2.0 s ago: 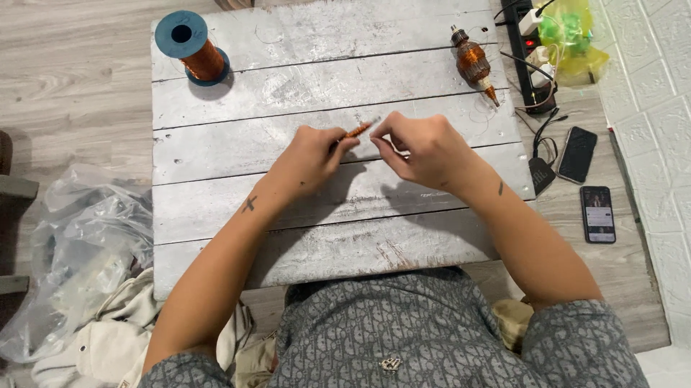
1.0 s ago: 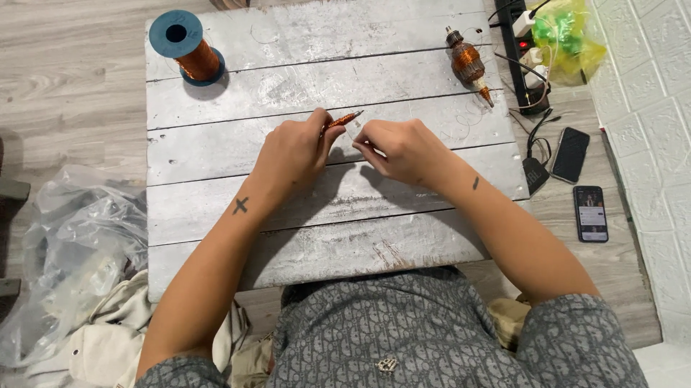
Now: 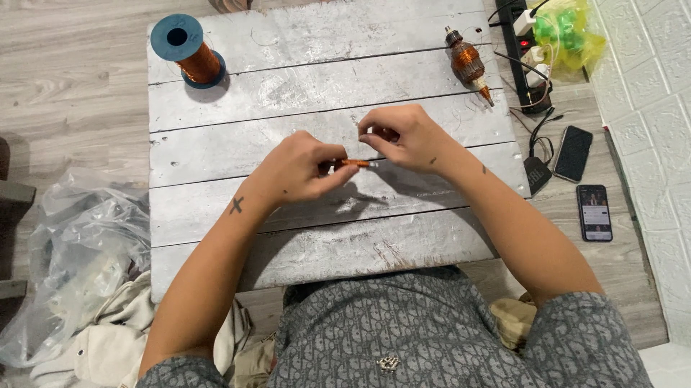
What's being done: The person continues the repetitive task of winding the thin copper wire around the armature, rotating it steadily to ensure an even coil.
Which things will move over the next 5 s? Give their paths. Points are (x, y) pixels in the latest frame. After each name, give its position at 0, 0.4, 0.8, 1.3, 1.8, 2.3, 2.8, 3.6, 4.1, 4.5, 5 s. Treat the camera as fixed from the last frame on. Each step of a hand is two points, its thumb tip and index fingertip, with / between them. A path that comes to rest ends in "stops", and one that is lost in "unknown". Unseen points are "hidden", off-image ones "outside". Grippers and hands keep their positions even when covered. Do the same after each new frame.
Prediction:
slim rod wound with copper wire: (350, 163) (333, 121) (339, 134) (338, 136) (340, 158) (347, 170) (349, 171) (348, 167) (336, 137) (349, 157) (340, 141)
left hand: (354, 163)/(336, 175) (335, 125)/(320, 145) (339, 141)/(323, 152) (340, 139)/(325, 156) (350, 163)/(333, 170) (355, 177)/(336, 181) (357, 172)/(345, 186) (358, 169)/(341, 181) (334, 147)/(331, 149) (343, 167)/(343, 168) (337, 150)/(340, 154)
right hand: (364, 135)/(359, 133) (359, 151)/(357, 149) (362, 147)/(359, 146) (358, 148)/(357, 145) (360, 147)/(362, 144) (364, 136)/(361, 136) (358, 143)/(357, 143) (366, 136)/(363, 138) (361, 148)/(357, 146) (363, 132)/(356, 133) (370, 143)/(366, 143)

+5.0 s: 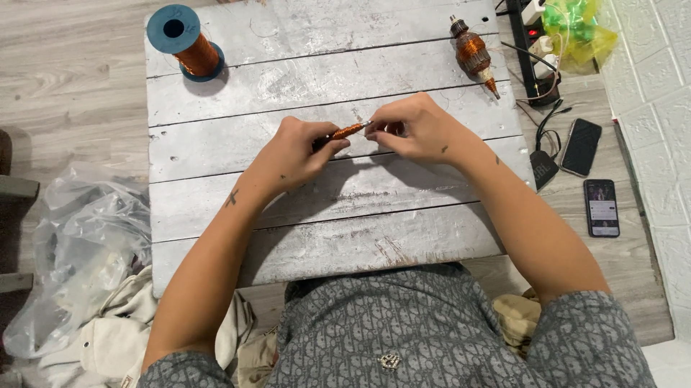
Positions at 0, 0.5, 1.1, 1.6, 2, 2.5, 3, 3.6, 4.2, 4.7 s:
slim rod wound with copper wire: (342, 133) (341, 124) (346, 126) (361, 156) (348, 126) (364, 160) (345, 120) (348, 127) (355, 134) (364, 143)
left hand: (339, 142)/(342, 146) (337, 135)/(335, 137) (346, 132)/(333, 138) (360, 160)/(350, 162) (345, 134)/(334, 134) (358, 164)/(354, 162) (344, 131)/(336, 129) (345, 136)/(337, 133) (339, 145)/(338, 133) (363, 152)/(359, 150)

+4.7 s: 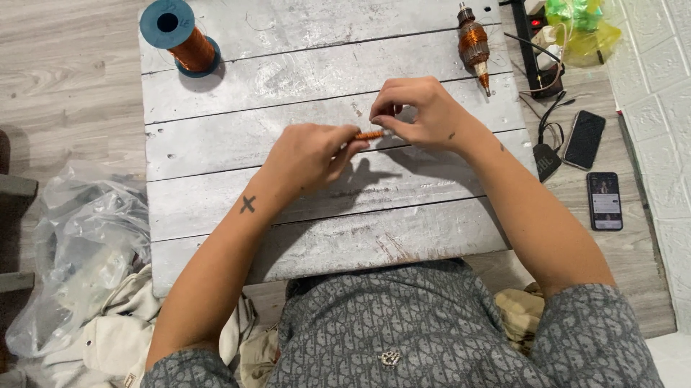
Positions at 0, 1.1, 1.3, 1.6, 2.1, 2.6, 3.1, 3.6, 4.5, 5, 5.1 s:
slim rod wound with copper wire: (363, 136) (346, 113) (352, 118) (353, 131) (360, 137) (348, 116) (356, 139) (353, 118) (354, 124) (348, 127) (349, 130)
left hand: (362, 145)/(358, 144) (341, 124)/(332, 124) (350, 127)/(345, 128) (346, 138)/(341, 138) (359, 144)/(354, 149) (345, 124)/(338, 132) (353, 146)/(347, 146) (349, 126)/(354, 123) (350, 127)/(345, 139) (353, 134)/(329, 143) (354, 136)/(331, 144)
right hand: (375, 118)/(372, 119) (375, 128)/(375, 130) (375, 125)/(371, 127) (377, 123)/(375, 127) (377, 127)/(377, 127) (374, 122)/(376, 125) (377, 118)/(378, 119) (373, 123)/(373, 123) (371, 130)/(372, 132) (396, 109)/(385, 97) (460, 47)/(434, 45)

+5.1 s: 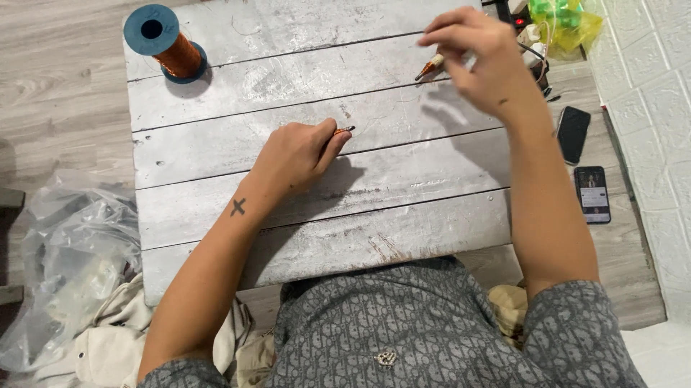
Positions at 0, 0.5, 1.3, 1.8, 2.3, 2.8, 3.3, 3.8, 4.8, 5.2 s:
slim rod wound with copper wire: (339, 131) (353, 162) (287, 121) (159, 84) (109, 64) (67, 64) (294, 124) (326, 161) (296, 135) (282, 121)
large motor armature with copper windings: (448, 55) (451, 47) (452, 52) (447, 52) (429, 32) stops
left hand: (345, 137)/(321, 146) (361, 168)/(336, 172) (296, 125)/(266, 144) (167, 83)/(139, 129) (110, 64)/(110, 118) (66, 71)/(103, 110) (301, 125)/(281, 144) (329, 171)/(317, 180) (316, 135)/(314, 131) (314, 120)/(305, 120)
right hand: (445, 47)/(420, 45) (461, 54)/(434, 42) (473, 49)/(437, 43) (455, 68)/(438, 47) (418, 42)/(425, 20) (422, 49)/outside (327, 129)/(305, 99) (343, 142)/(346, 141) (340, 141)/(336, 138) (341, 136)/(336, 133)

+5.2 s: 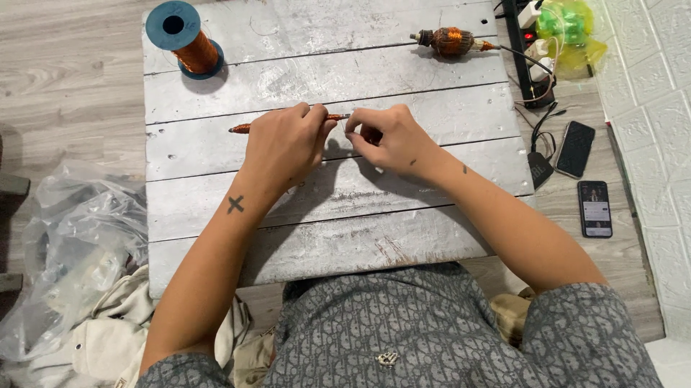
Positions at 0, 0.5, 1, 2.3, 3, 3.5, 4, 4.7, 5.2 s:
slim rod wound with copper wire: (297, 122) (303, 133) (304, 123) (304, 141) (306, 148) (312, 112) (298, 105) (309, 136) (304, 112)
left hand: (328, 122)/(319, 122) (337, 134)/(331, 131) (331, 119)/(322, 121) (333, 141)/(322, 146) (337, 151)/(330, 153) (324, 105)/(315, 117) (307, 88)/(311, 109) (334, 126)/(320, 136) (315, 94)/(316, 118)
right hand: (353, 138)/(348, 136) (359, 118)/(355, 118) (358, 128)/(349, 128) (355, 129)/(358, 132) (349, 127)/(358, 130) (351, 121)/(355, 127) (350, 105)/(353, 118) (349, 125)/(352, 130) (352, 112)/(352, 115)

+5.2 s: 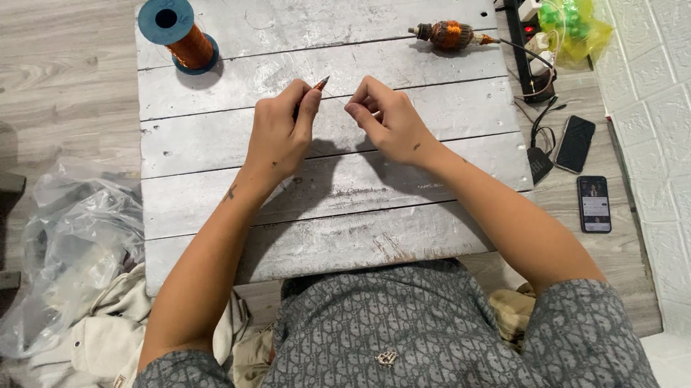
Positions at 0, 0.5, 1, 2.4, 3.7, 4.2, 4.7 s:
slim rod wound with copper wire: (302, 107) (315, 143) (310, 113) (298, 107) (305, 114) (317, 121) (292, 115)
left hand: (313, 87)/(315, 113) (339, 139)/(324, 150) (322, 97)/(319, 123) (321, 91)/(324, 112) (336, 104)/(329, 121) (345, 112)/(344, 120) (324, 93)/(322, 107)
right hand: (351, 106)/(351, 109) (352, 119)/(350, 120) (353, 110)/(352, 113) (360, 96)/(353, 84) (357, 108)/(362, 112) (348, 115)/(363, 143) (344, 108)/(362, 123)

